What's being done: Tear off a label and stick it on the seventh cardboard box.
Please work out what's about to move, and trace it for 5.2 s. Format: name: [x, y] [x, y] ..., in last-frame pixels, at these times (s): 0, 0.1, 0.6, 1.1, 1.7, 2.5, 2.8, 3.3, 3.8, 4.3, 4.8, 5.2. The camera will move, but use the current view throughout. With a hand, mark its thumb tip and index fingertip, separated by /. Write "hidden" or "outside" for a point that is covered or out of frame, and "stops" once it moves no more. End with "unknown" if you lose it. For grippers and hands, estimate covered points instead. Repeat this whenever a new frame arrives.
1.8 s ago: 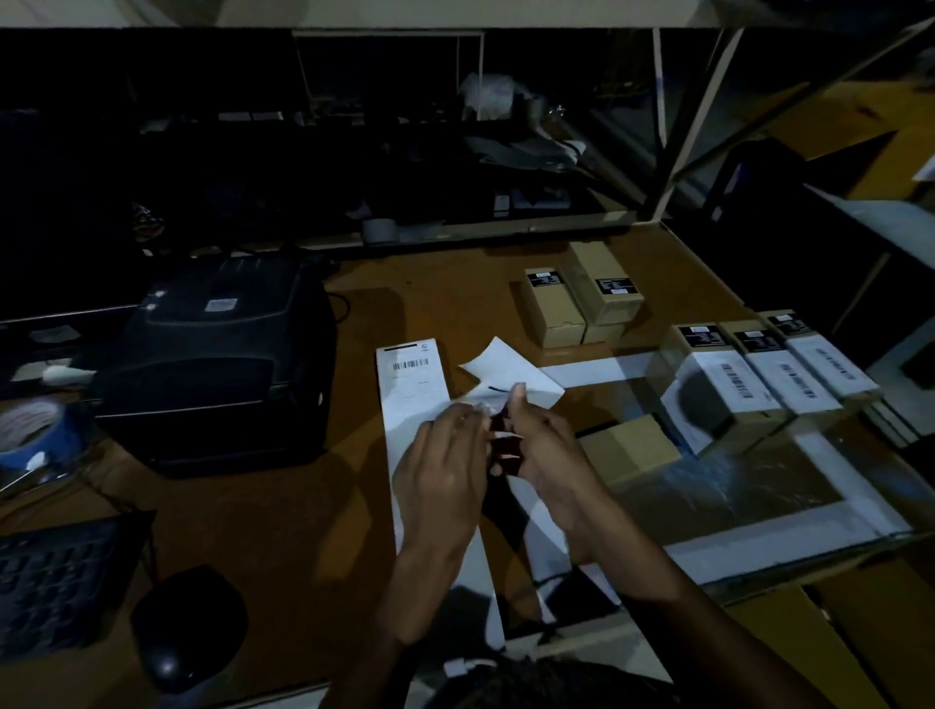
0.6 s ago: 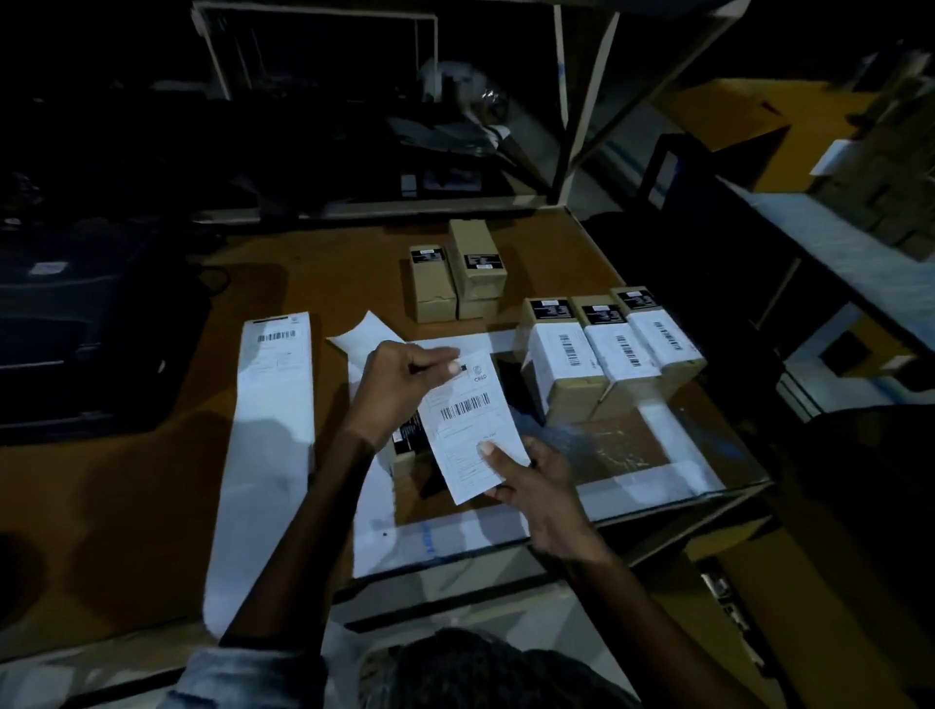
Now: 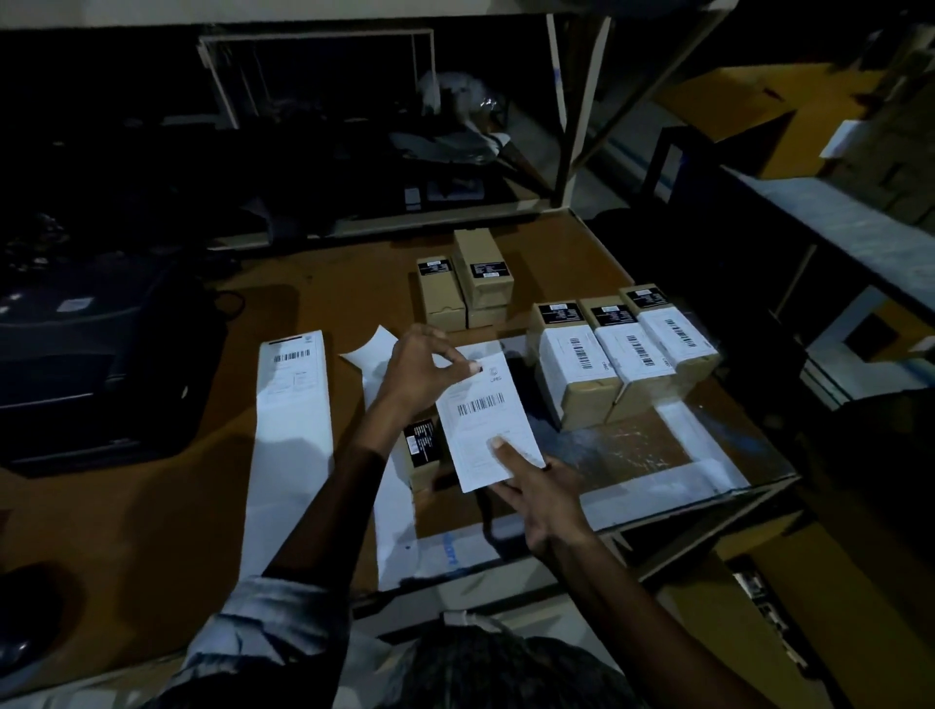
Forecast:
white shipping label: [486, 417] [477, 429] [477, 428] [486, 430] [488, 435] [489, 437] [485, 433] [471, 422] [470, 429] [471, 415] [485, 443] [490, 448]
small cardboard box: [434, 449] [434, 449] [434, 449] [434, 449] [434, 449] [434, 449] [434, 449] [445, 434] [439, 433] [446, 428] [459, 427] [463, 426]
left hand: [479, 365]/[469, 366] [467, 374]/[458, 376] [462, 376]/[454, 384] [476, 382]/[465, 387] [476, 393]/[464, 391] [473, 391]/[452, 374] [461, 404]/[433, 373] [458, 415]/[431, 381] [438, 409]/[420, 387] [453, 419]/[420, 381] [456, 411]/[460, 394] [466, 395]/[463, 390]
right hand: [490, 450]/[492, 451] [482, 454]/[483, 456] [484, 441]/[490, 458] [491, 449]/[494, 458] [495, 452]/[495, 457] [496, 451]/[502, 464] [515, 447]/[523, 478] [477, 449]/[472, 411] [483, 412]/[484, 377] [459, 453]/[458, 410] [508, 416]/[496, 394] [483, 402]/[472, 396]

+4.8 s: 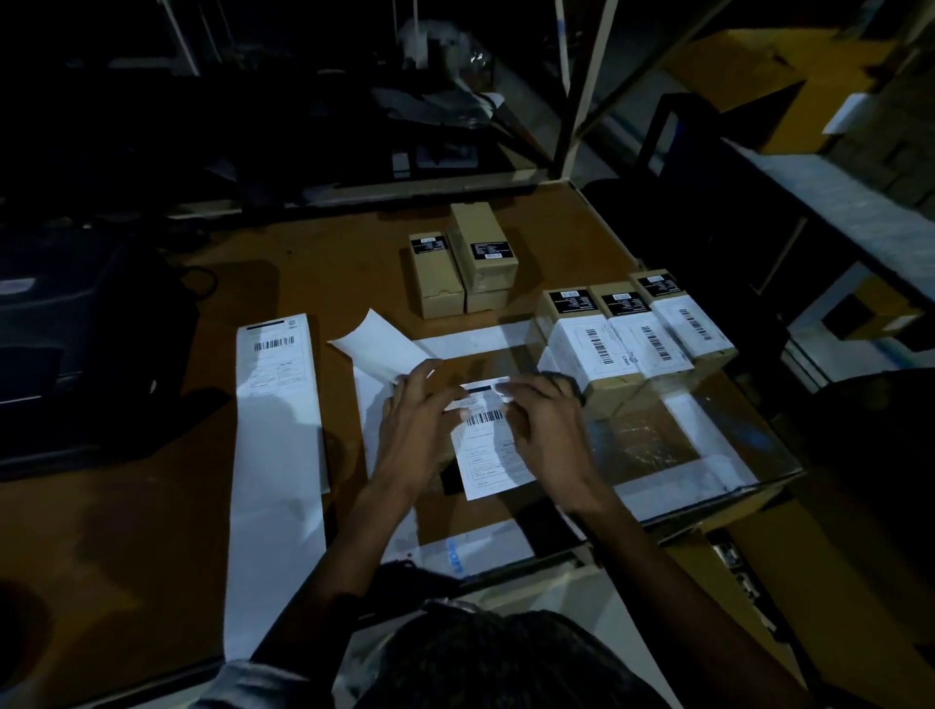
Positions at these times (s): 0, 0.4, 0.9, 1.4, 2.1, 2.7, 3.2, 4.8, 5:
white shipping label: [491, 443] [495, 448] [496, 445] [498, 447] [495, 448] [489, 442] [480, 401] [468, 377] [469, 377]
small cardboard box: [467, 431] [470, 429] [466, 426] [454, 428] [470, 439] [497, 430] [490, 401] [453, 385] [447, 383]
left hand: [459, 408]/[463, 389] [470, 391]/[466, 385] [467, 396]/[453, 400] [462, 395]/[458, 397] [476, 429]/[471, 415] [479, 438]/[461, 415] [462, 376]/[446, 384] [420, 373]/[428, 342] [433, 364]/[431, 335]
right hand: [516, 415]/[502, 390] [486, 398]/[475, 391] [483, 396]/[489, 396] [482, 397]/[478, 396] [495, 433]/[496, 397] [499, 435]/[494, 390] [484, 376]/[489, 386] [466, 384]/[478, 350] [441, 394]/[458, 358]

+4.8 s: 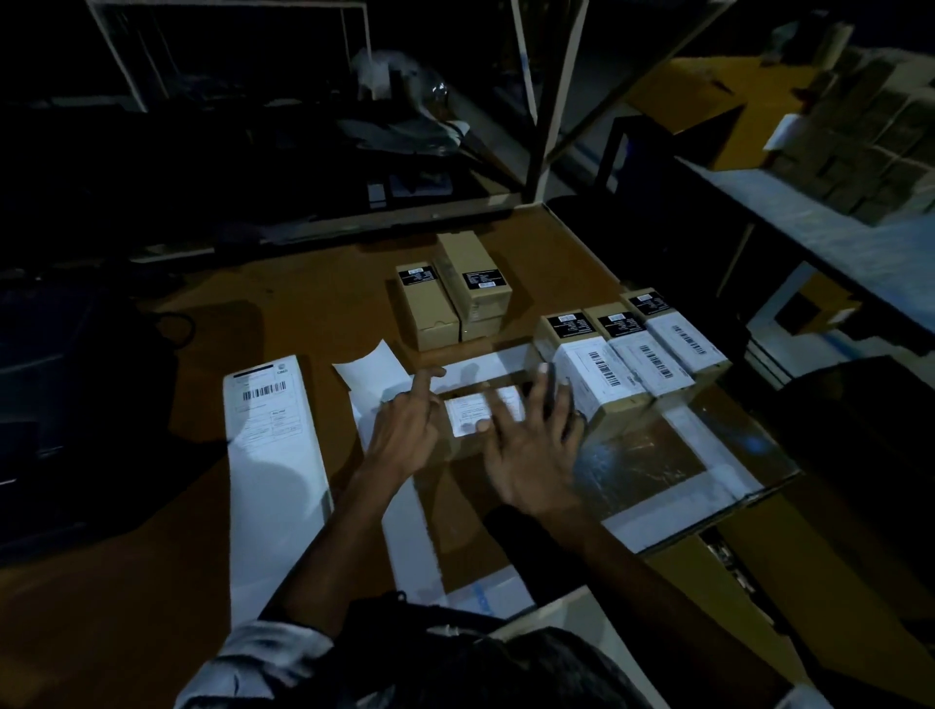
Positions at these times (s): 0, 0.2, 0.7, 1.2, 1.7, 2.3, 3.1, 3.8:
left hand: [427, 409]/[431, 376] [440, 400]/[435, 370] [446, 399]/[443, 375] [449, 404]/[442, 373] [484, 423]/[454, 386] [485, 427]/[458, 391] [459, 439]/[459, 391] [465, 446]/[443, 410]
right hand: [479, 419]/[485, 382] [455, 432]/[467, 392] [482, 450]/[497, 402] [495, 443]/[517, 400] [495, 454]/[495, 405] [525, 415]/[520, 405] [499, 409]/[494, 375] [495, 400]/[497, 366]

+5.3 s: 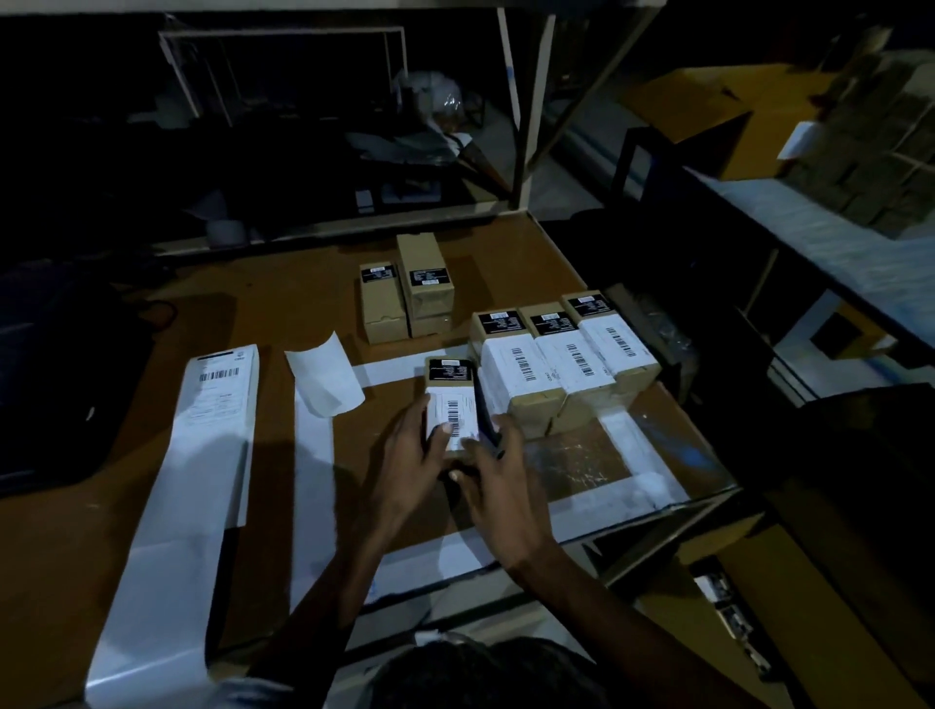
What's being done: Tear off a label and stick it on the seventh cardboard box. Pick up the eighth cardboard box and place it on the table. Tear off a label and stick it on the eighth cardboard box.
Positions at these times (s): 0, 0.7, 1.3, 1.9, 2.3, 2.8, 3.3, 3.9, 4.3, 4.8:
small cardboard box: [383, 301] [383, 301] [383, 301] [384, 302] [372, 295] [364, 433] [365, 471] [378, 469] stops
long strip of labels: [183, 512] [183, 512] [183, 512] [183, 512] [183, 512] [183, 512] [183, 512] [183, 512] [148, 508] [59, 402]
left hand: [448, 423]/[440, 394] [454, 420]/[446, 391] [338, 329]/[335, 315] [357, 269]/[361, 262] [339, 258]/[343, 260] [298, 426]/[288, 444] [321, 515]/[315, 533] [184, 498]/[181, 485] [158, 502]/[170, 484] [116, 388]/[124, 372]
right hand: [460, 467]/[463, 435] [499, 441]/[487, 431] [378, 342]/[377, 336] [371, 346]/[393, 320] [343, 338]/[385, 335] [400, 450]/[409, 426] [394, 476]/[414, 442] [213, 421]/[234, 402] [194, 431]/[213, 417] [115, 210]/[127, 185]

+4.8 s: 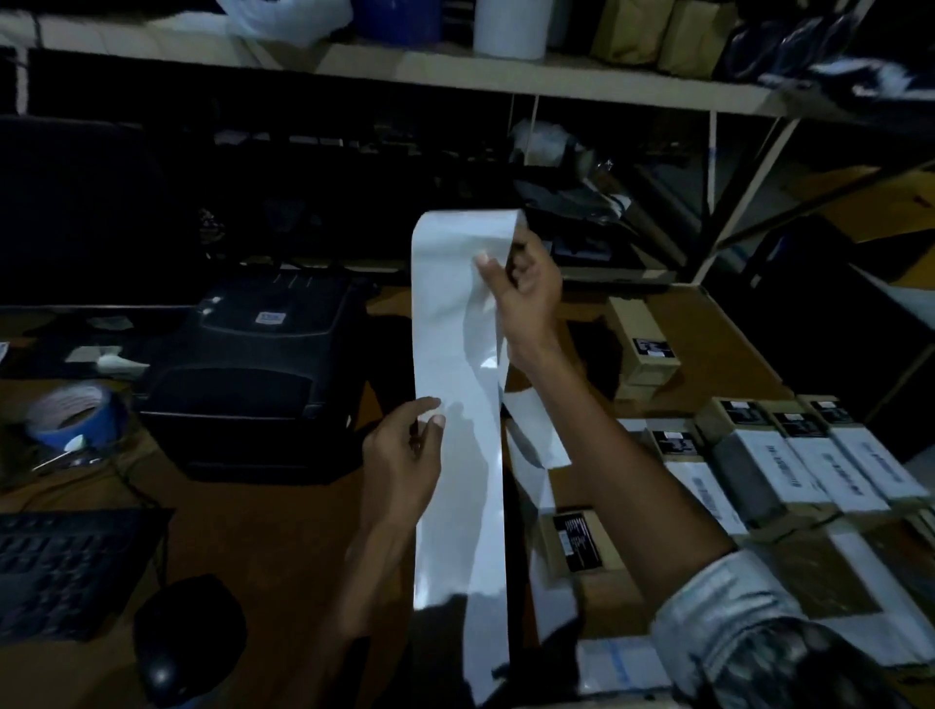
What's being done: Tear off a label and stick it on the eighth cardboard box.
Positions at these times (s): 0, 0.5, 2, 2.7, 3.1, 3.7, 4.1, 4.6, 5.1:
white shipping label: hidden [447, 427] [448, 477] [448, 450] [428, 419] [381, 335] [450, 391] [440, 403] [517, 436]
long strip of labels: [462, 439] [452, 514] [450, 509] [447, 505] [452, 493] [453, 462] [443, 480] [446, 496] [440, 443]
left hand: [434, 417]/[435, 401] [436, 468]/[427, 458] [465, 517]/[470, 502] [440, 458]/[441, 460] [405, 378]/[400, 392] [345, 300]/[339, 316] [407, 375]/[403, 378] [409, 399]/[397, 398] [506, 491]/[506, 481]
right hand: [481, 260]/[496, 240] [459, 495]/[454, 470] [450, 540]/[448, 526] [452, 526]/[463, 480] [464, 527]/[466, 453] [458, 525]/[468, 487] [462, 439]/[462, 446] [472, 439]/[469, 432] [517, 464]/[514, 454]

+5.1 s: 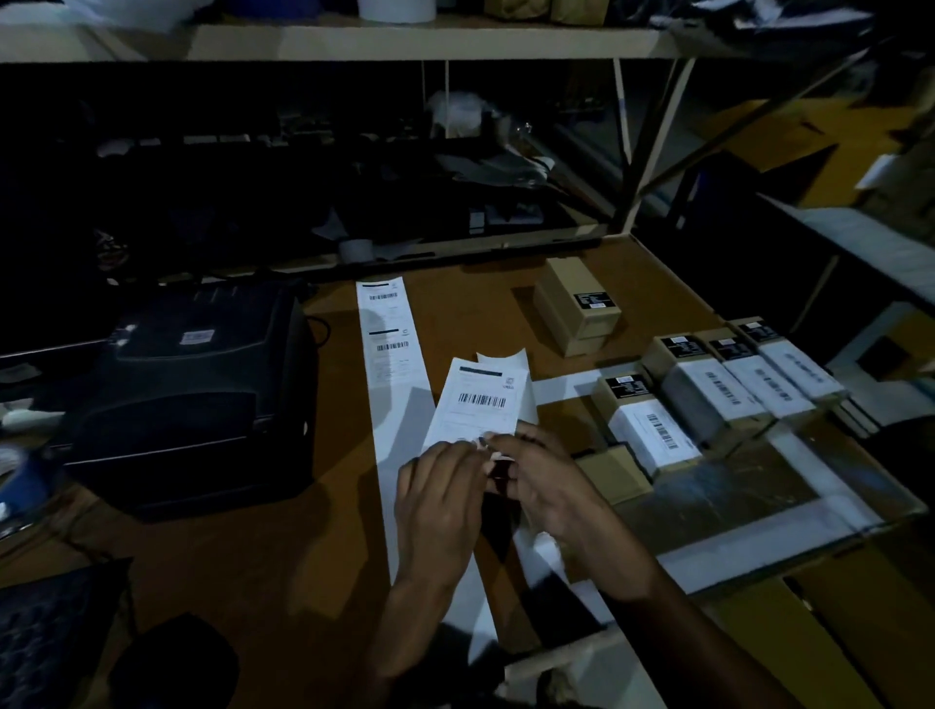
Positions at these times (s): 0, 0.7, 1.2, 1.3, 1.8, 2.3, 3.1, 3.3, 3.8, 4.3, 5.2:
white shipping label: [476, 409] [549, 432] [527, 438] [521, 436] [523, 399] [550, 360] [533, 395] [547, 399] [587, 415] [584, 425] [624, 447]
long strip of labels: [402, 431] [426, 473] [427, 481] [425, 480] [433, 479] [417, 396] [436, 500] [437, 497] [433, 479] stops
left hand: [475, 465]/[473, 455] [476, 480]/[454, 471] [455, 546]/[446, 510] [463, 568]/[444, 503] [423, 423]/[416, 420] [267, 108]/[274, 102] [469, 509]/[438, 522] [461, 510]/[460, 499] [514, 444]/[508, 455] [527, 396]/[536, 394] [619, 392]/[615, 395]
right hand: [481, 437]/[477, 427] [558, 467]/[553, 448] [536, 470]/[530, 452] [530, 467]/[526, 451] [525, 434]/[520, 420] [547, 395]/[541, 379] [533, 433]/[529, 415] [549, 435]/[545, 414] [594, 444]/[592, 423] [594, 453]/[587, 431] [634, 481]/[625, 479]

